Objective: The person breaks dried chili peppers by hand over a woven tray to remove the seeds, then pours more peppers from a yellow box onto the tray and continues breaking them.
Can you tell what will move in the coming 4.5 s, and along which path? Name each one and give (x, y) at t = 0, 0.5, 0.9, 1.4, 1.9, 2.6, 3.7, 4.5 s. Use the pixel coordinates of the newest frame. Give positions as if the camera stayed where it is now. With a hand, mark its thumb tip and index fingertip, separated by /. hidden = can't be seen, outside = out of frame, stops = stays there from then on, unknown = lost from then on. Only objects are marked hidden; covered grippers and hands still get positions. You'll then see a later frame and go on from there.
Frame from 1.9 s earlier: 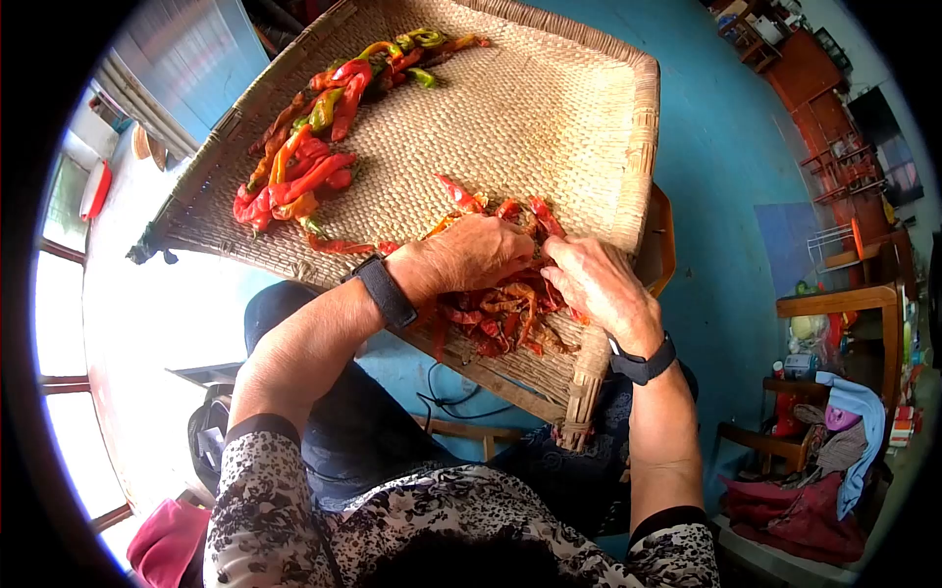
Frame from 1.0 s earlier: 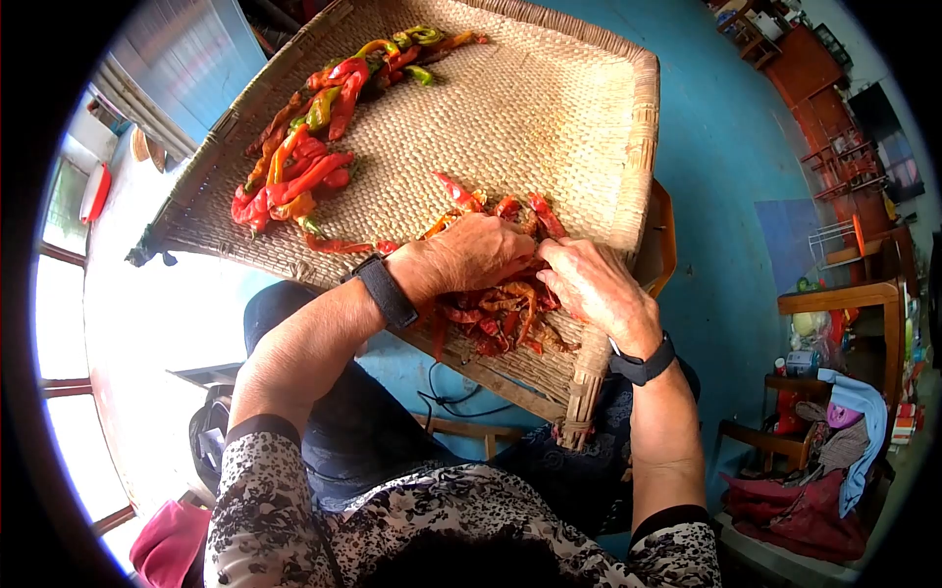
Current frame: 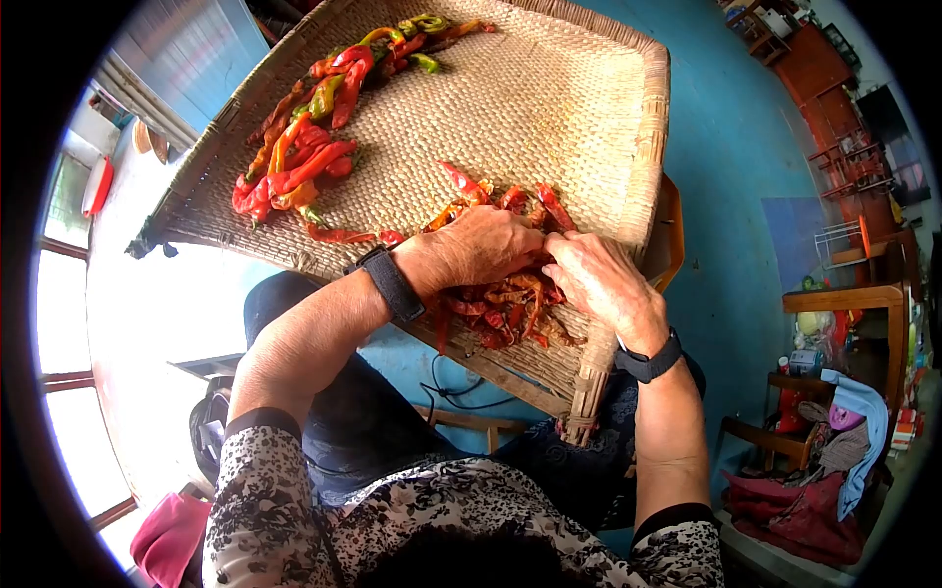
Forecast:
orange dried chili pepper: hidden hidden hidden hidden hidden (552, 224) (588, 182) hidden
left hand: (530, 258)/(532, 246) (531, 259)/(528, 247) (531, 258)/(528, 246) (533, 257)/(534, 247) (533, 259)/(534, 247) (533, 246)/(530, 238) (547, 212)/(547, 205) (530, 228)/(532, 211)
right hand: (550, 262)/(559, 253) (549, 266)/(559, 255) (550, 265)/(558, 255) (550, 268)/(559, 256) (549, 267)/(560, 257) (568, 234)/(574, 232) (607, 186)/(613, 197) (615, 206)/(611, 190)

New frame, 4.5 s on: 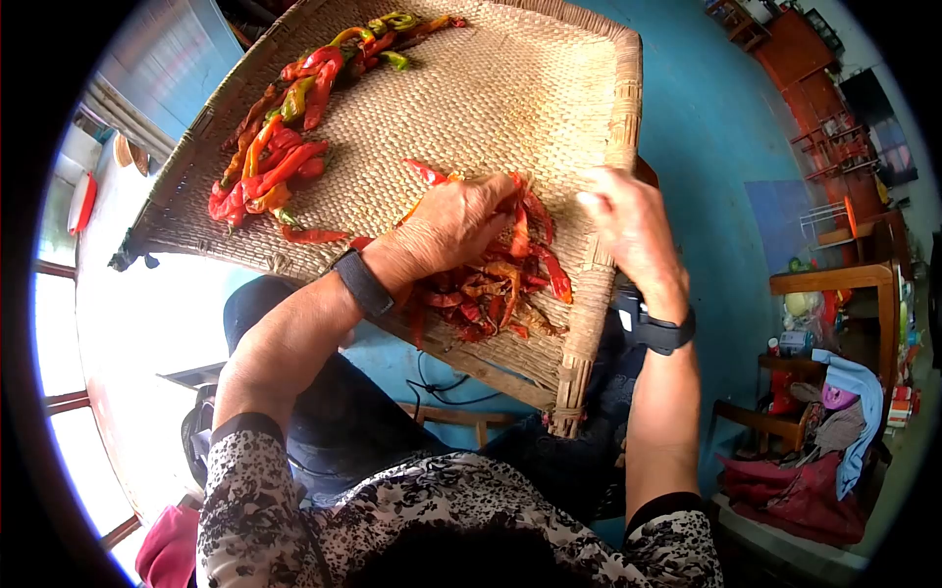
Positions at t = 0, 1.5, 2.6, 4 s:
orange-red dried chili pepper: (520, 228) (513, 248) hidden hidden
left hand: (503, 217)/(504, 200) (517, 227)/(520, 224) (528, 222)/(528, 213) (513, 227)/(514, 212)
right hand: (588, 191)/(583, 175) (533, 201)/(523, 190) (559, 203)/(561, 185) (531, 208)/(527, 189)

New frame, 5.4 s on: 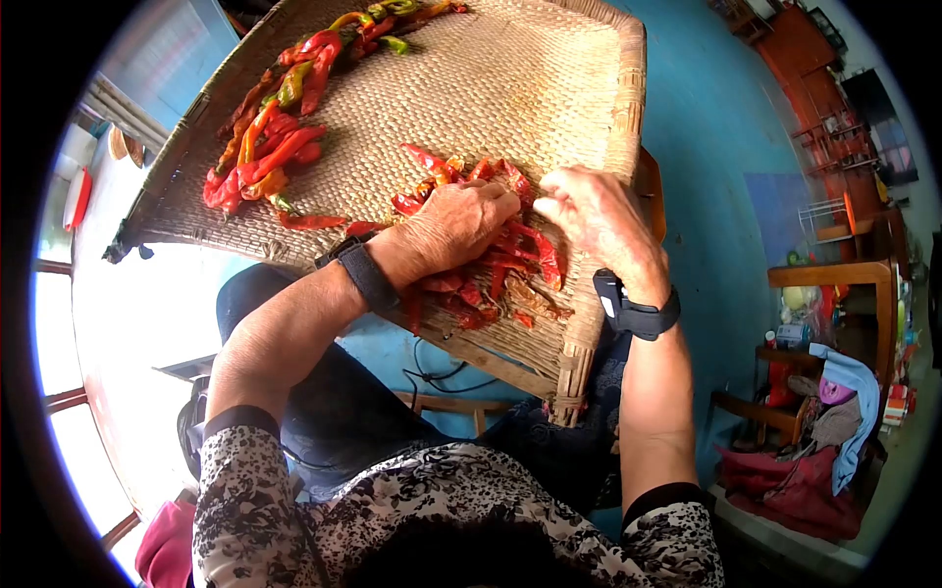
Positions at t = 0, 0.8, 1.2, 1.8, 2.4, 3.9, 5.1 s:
left hand: (503, 215)/(500, 211) (504, 198)/(496, 188) (512, 230)/(502, 218) (504, 229)/(490, 216) (512, 234)/(500, 224) (370, 59)/(367, 22) (444, 110)/(452, 102)
right hand: (545, 195)/(551, 187) (552, 221)/(558, 223) (566, 195)/(575, 197) (524, 220)/(529, 209) (533, 226)/(538, 212) (528, 244)/(530, 224) (576, 168)/(577, 142)

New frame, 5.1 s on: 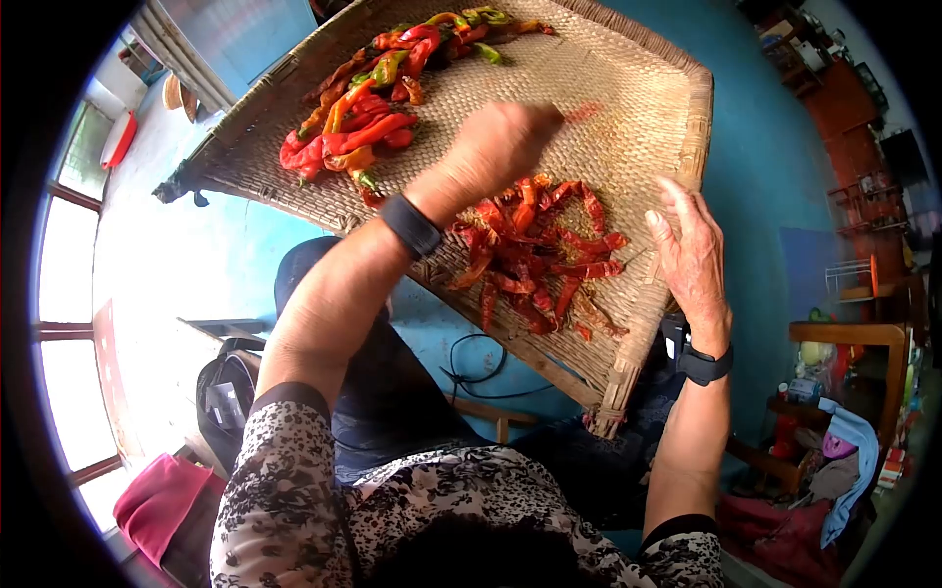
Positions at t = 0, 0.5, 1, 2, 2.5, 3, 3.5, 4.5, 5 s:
long red chili pepper: (577, 113) (459, 121) (459, 121) (459, 121) (481, 118) (579, 193) (588, 209) (602, 188) (674, 183)
left hand: (548, 127)/(555, 122) (521, 162)/(525, 162) (539, 128)/(536, 128) (440, 213)/(399, 193) (453, 131)/(453, 119) (558, 188)/(559, 184) (555, 216)/(551, 205) (579, 147)/(585, 141) (590, 192)/(597, 177)
right hand: (658, 203)/(662, 181) (610, 241)/(614, 232) (616, 226)/(612, 216) (614, 242)/(614, 231) (629, 223)/(627, 211) (619, 205)/(619, 196) (607, 226)/(610, 214) (719, 217)/(730, 210) (651, 195)/(646, 192)

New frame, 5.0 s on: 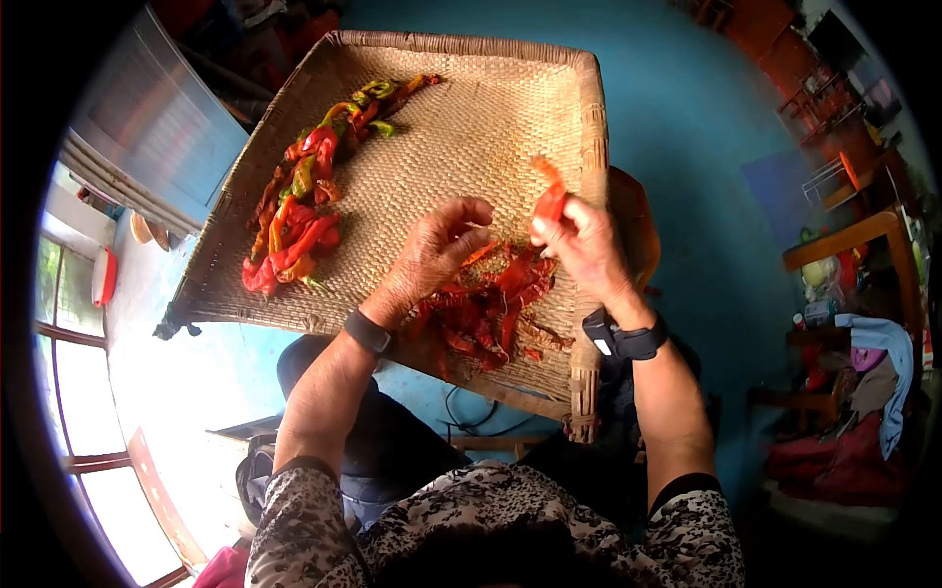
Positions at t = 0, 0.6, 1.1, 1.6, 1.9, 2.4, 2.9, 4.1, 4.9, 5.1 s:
small red dried chili pepper: hidden hidden (502, 257) (631, 195) hidden hidden hidden hidden hidden hidden
red dried chili pepper: hidden hidden hidden (485, 216) (504, 223) (623, 168) hidden hidden hidden hidden
red dried chili pepper: hidden (415, 248) (415, 248) (415, 248) (415, 248) (444, 239) (468, 233) (505, 260) (609, 210) hidden
left hand: (483, 232)/(488, 215) (494, 279)/(500, 250) (478, 254)/(485, 244) (476, 216)/(477, 201) (499, 227)/(500, 211) (416, 237)/(410, 228) (460, 222)/(452, 220) (510, 243)/(505, 234) (507, 301)/(513, 277) (504, 286)/(508, 267)
right hand: (533, 215)/(532, 212) (612, 203)/(616, 181) (533, 259)/(541, 262) (620, 207)/(628, 196) (502, 265)/(516, 256) (629, 189)/(635, 201) (510, 256)/(503, 212) (516, 254)/(526, 241) (628, 197)/(639, 189) (546, 244)/(546, 234)

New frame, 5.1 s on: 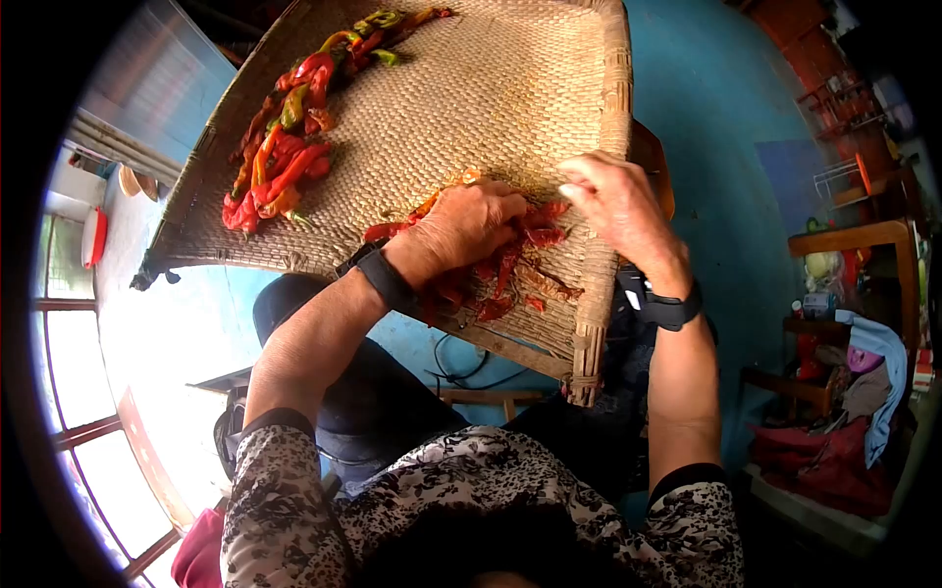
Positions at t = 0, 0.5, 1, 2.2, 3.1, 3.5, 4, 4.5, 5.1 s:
short red dried chili pepper: (539, 215) (564, 149) hidden hidden hidden hidden hidden hidden hidden
red dried chili pepper: hidden hidden hidden (528, 170) (519, 186) (539, 173) (651, 179) hidden hidden
dark dried chili pepper: hidden hidden hidden hidden hidden hidden (473, 191) (468, 185) (662, 119)
left hand: (509, 227)/(515, 206) (517, 186)/(515, 171) (505, 220)/(502, 211) (516, 198)/(522, 182) (513, 195)/(510, 182) (501, 184)/(504, 173) (453, 176)/(463, 169) (456, 174)/(454, 171) (486, 202)/(480, 189)
right hand: (562, 183)/(562, 172) (552, 158)/(559, 165) (612, 162)/(623, 146) (519, 184)/(516, 161) (526, 193)/(543, 191) (579, 159)/(576, 154) (674, 155)/(675, 145) (518, 197)/(507, 162) (679, 119)/(693, 103)

